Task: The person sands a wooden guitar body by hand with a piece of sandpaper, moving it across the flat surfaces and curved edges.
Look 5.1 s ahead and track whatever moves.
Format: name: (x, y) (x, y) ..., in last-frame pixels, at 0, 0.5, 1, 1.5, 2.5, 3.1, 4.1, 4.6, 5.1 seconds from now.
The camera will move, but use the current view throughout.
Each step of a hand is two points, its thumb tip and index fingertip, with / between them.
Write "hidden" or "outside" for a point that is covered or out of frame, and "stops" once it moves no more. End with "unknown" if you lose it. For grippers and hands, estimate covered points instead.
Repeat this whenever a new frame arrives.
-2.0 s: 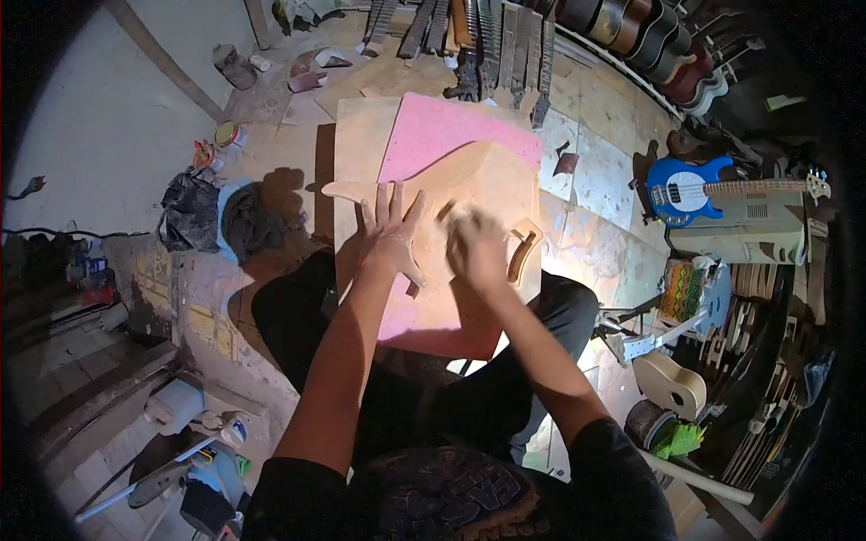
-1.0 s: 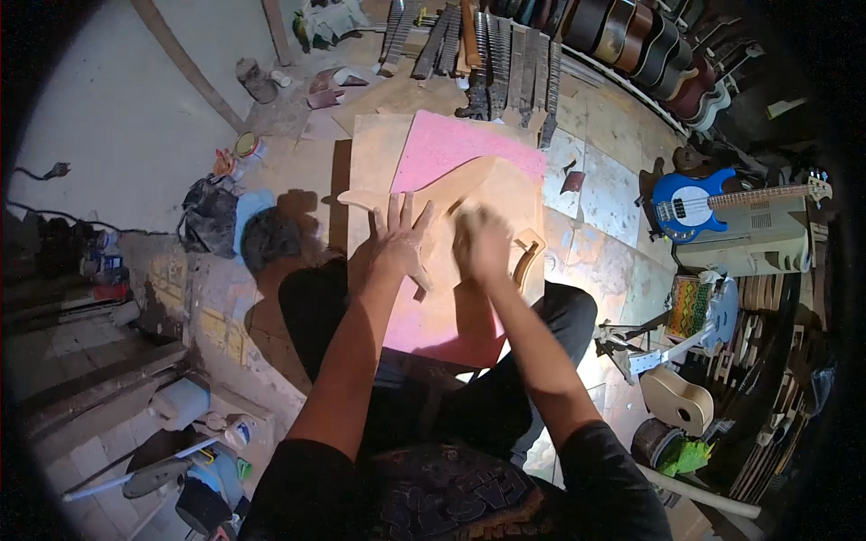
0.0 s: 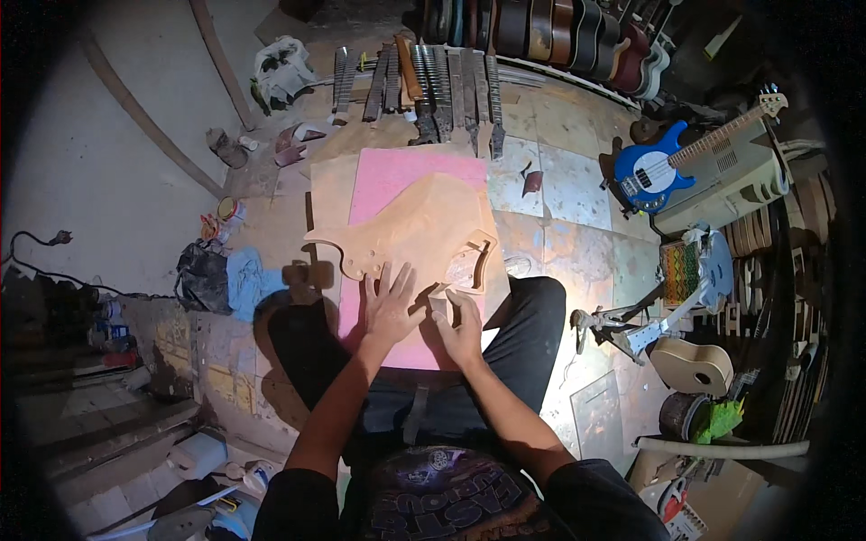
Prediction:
small sandpaper block: (441, 295) (458, 285) (439, 256) (426, 311) (430, 307) (414, 288) (419, 263) (419, 306) (459, 237)
left hand: (424, 312)/(411, 269) (376, 270)/(355, 226) (401, 291)/(363, 233) (405, 293)/(369, 233) (408, 276)/(374, 234) stops
right hand: (436, 314)/(449, 293) (456, 290)/(464, 278) (439, 274)/(442, 253) (429, 330)/(423, 315) (425, 317)/(421, 302) (416, 309)/(412, 293) (420, 288)/(420, 272) (426, 315)/(421, 298) (454, 260)/(454, 241)

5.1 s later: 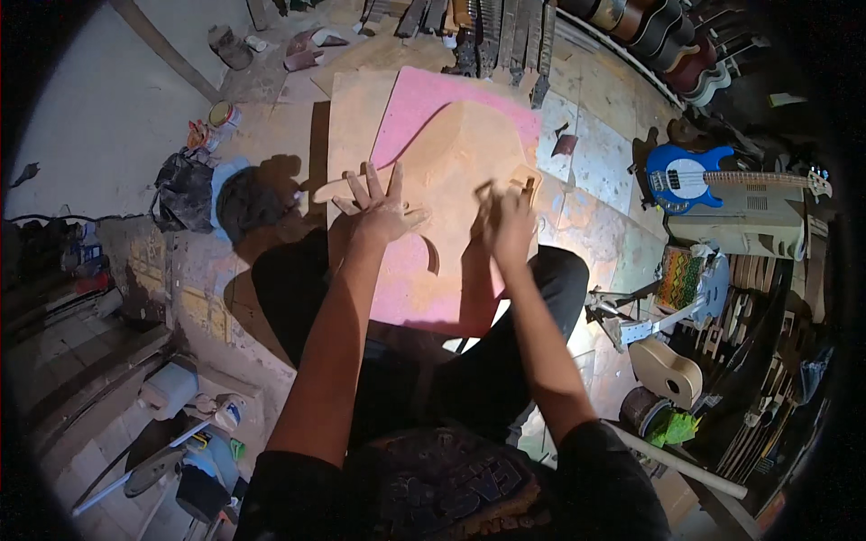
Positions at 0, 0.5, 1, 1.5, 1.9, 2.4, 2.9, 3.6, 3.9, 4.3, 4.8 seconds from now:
small sandpaper block: (498, 192) (503, 168) (451, 172) (486, 120) (474, 134) (446, 159) (468, 159) (437, 221) (435, 221) (436, 227) (423, 203)
left hand: (427, 217)/(395, 163) (427, 248)/(395, 169) (425, 250)/(390, 169) (429, 252)/(397, 169) (429, 253)/(394, 168) (423, 252)/(388, 170) (424, 256)/(393, 166) (405, 244)/(377, 161) stops
right hand: (486, 216)/(492, 195) (478, 190)/(487, 173) (453, 184)/(456, 168) (474, 143)/(477, 127) (465, 155)/(466, 137) (453, 167)/(453, 151) (467, 182)/(470, 162) (432, 232)/(433, 216) (429, 228)/(431, 212) (430, 235)/(430, 217) (421, 219)/(422, 199)

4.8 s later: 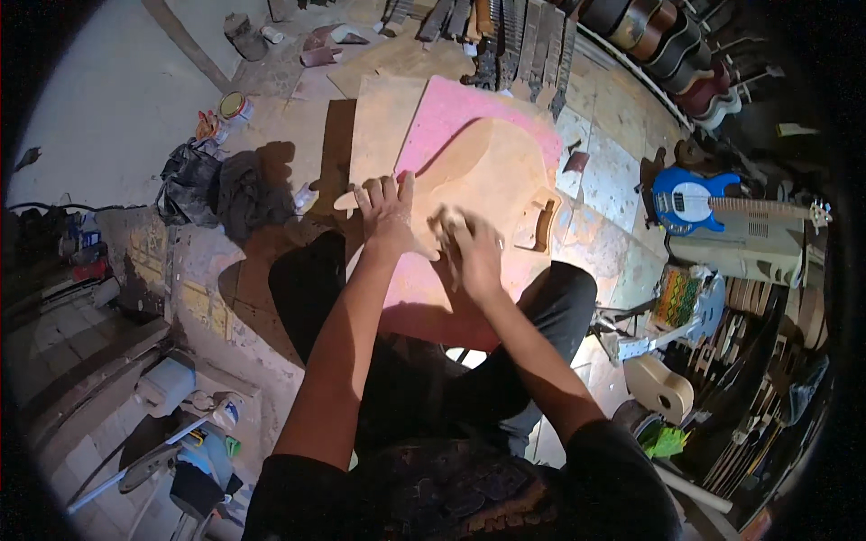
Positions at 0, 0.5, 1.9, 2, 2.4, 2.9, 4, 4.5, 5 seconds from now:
small sandpaper block: (451, 219) (444, 195) (461, 241) (461, 242) (488, 215) (512, 151) (535, 168) (553, 134) (566, 226)
left hand: (428, 256)/(405, 172) (427, 256)/(407, 172) (426, 257)/(405, 171) (426, 257)/(404, 171) (426, 258)/(400, 173) (431, 258)/(409, 171) (430, 259)/(407, 171) (431, 257)/(409, 172) (482, 288)/(502, 241)
right hand: (448, 235)/(450, 215) (441, 225)/(443, 204) (459, 266)/(455, 242) (466, 259)/(463, 239) (493, 227)/(496, 211) (504, 170)/(510, 153) (531, 187)/(535, 173) (549, 138)/(558, 131) (563, 228)/(573, 223)

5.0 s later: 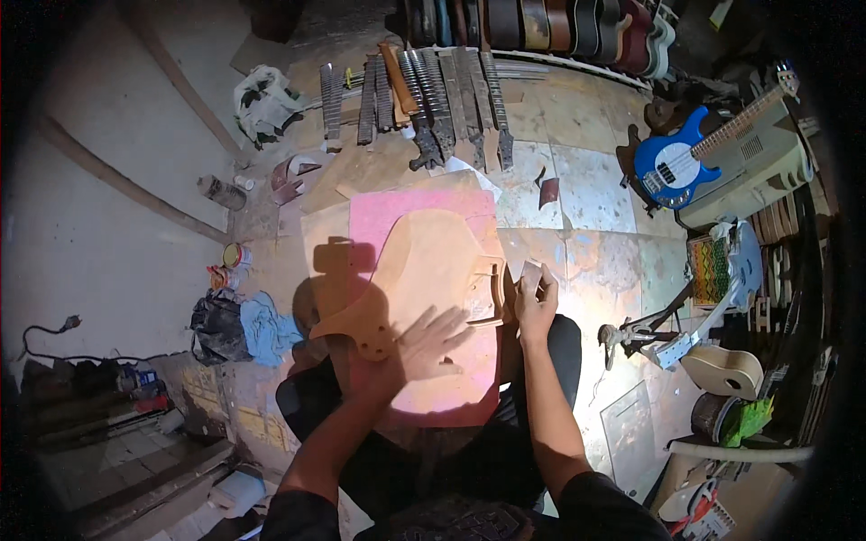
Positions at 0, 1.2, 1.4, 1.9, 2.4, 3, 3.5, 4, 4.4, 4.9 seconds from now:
small sandpaper block: (530, 275) (535, 270) (527, 269) (499, 291) (501, 322) (487, 317) (512, 263) (456, 346) (468, 338) (468, 303)
left hand: (462, 367)/(467, 318) (482, 294)/(479, 256) (471, 332)/(464, 287) (428, 323)/(413, 296) (371, 319)/(337, 294) (400, 352)/(363, 347) (461, 384)/(442, 377) (439, 313)/(404, 265) (439, 321)/(404, 265) unknown
right hand: (525, 279)/(539, 267) (528, 273)/(539, 265) (523, 274)/(535, 265) (497, 298)/(514, 279) (499, 322)/(504, 308) (484, 315)/(493, 303) (509, 258)/(512, 248) (461, 354)/(459, 340) (464, 349)/(465, 331) (468, 330)/(466, 308)

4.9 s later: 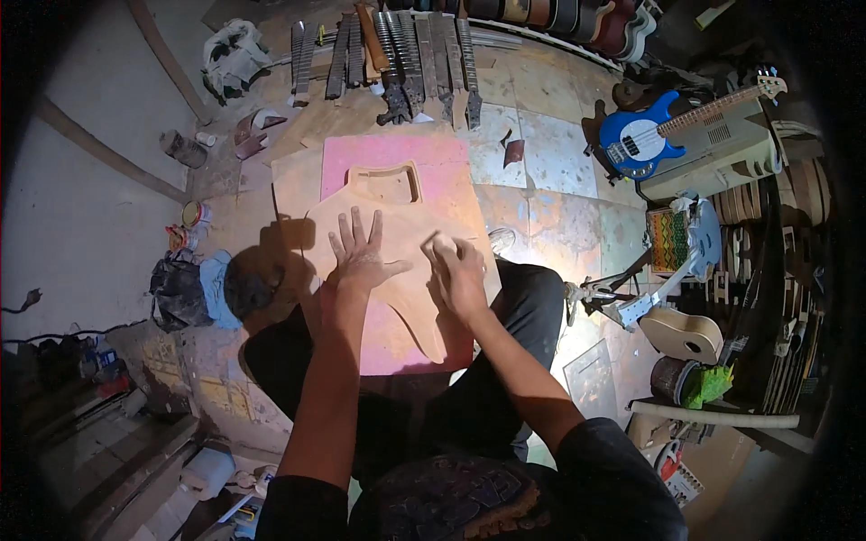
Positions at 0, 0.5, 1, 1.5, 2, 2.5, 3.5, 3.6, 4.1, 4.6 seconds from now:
small sandpaper block: (438, 245) (443, 291) (444, 243) (456, 292) (441, 253) (446, 271) (459, 225) (445, 248) (472, 223) (437, 273)
right hand: (438, 272)/(437, 250) (441, 297)/(441, 278) (440, 267)/(440, 246) (445, 299)/(449, 279) (439, 279)/(437, 254) (446, 286)/(448, 266) (453, 266)/(451, 246) (444, 265)/(449, 245) (463, 247)/(467, 229) (440, 297)/(434, 278)

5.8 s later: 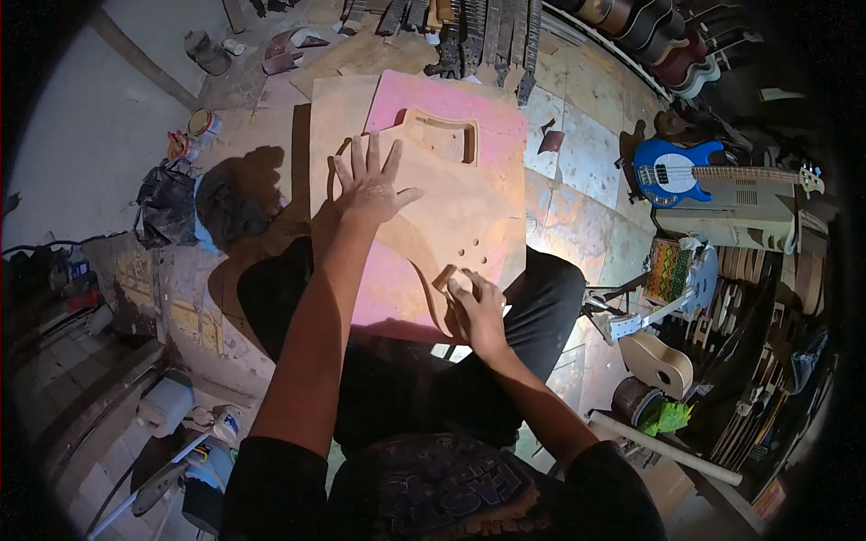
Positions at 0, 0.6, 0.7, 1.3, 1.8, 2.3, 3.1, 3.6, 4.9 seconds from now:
small sandpaper block: (457, 280) (425, 214) (445, 256) (433, 230) (371, 166) (370, 163) (417, 180) (506, 193) (559, 228)
right hand: (448, 296)/(443, 273) (423, 255)/(424, 224) (436, 279)/(436, 254) (429, 255)/(421, 229) (378, 180)/(374, 159) (368, 183)/(361, 162) (418, 207)/(416, 179) (483, 223)/(491, 205) (551, 234)/(565, 229)

